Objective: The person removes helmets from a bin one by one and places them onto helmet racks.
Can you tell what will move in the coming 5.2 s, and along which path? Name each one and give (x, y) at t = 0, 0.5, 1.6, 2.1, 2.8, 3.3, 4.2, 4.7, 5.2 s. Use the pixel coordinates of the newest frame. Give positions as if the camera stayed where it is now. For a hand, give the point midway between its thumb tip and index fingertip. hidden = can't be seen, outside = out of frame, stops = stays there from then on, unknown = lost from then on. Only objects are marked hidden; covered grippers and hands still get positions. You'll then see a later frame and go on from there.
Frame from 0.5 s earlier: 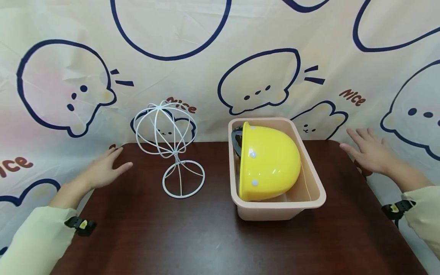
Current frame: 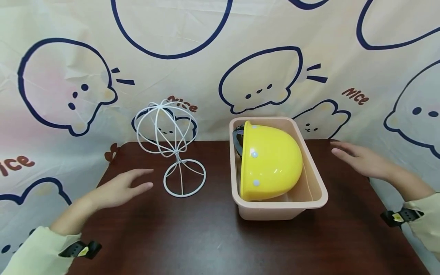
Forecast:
yellow hard hat: (270, 161) (270, 161) (270, 161) (271, 162) (271, 161) (272, 158) (264, 130) (272, 106) (275, 103)
left hand: (150, 177) (188, 176) (239, 153) (245, 156) (244, 157) (244, 151) (225, 124) (225, 111) (228, 112)
right hand: (328, 147) (310, 155) (303, 159) (303, 159) (303, 159) (303, 159) (303, 159) (307, 138) (299, 132)

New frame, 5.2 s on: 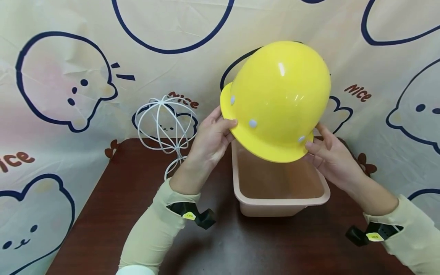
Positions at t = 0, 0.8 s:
yellow hard hat: (278, 100) (262, 88)
left hand: (230, 109) (221, 111)
right hand: (302, 129) (289, 113)

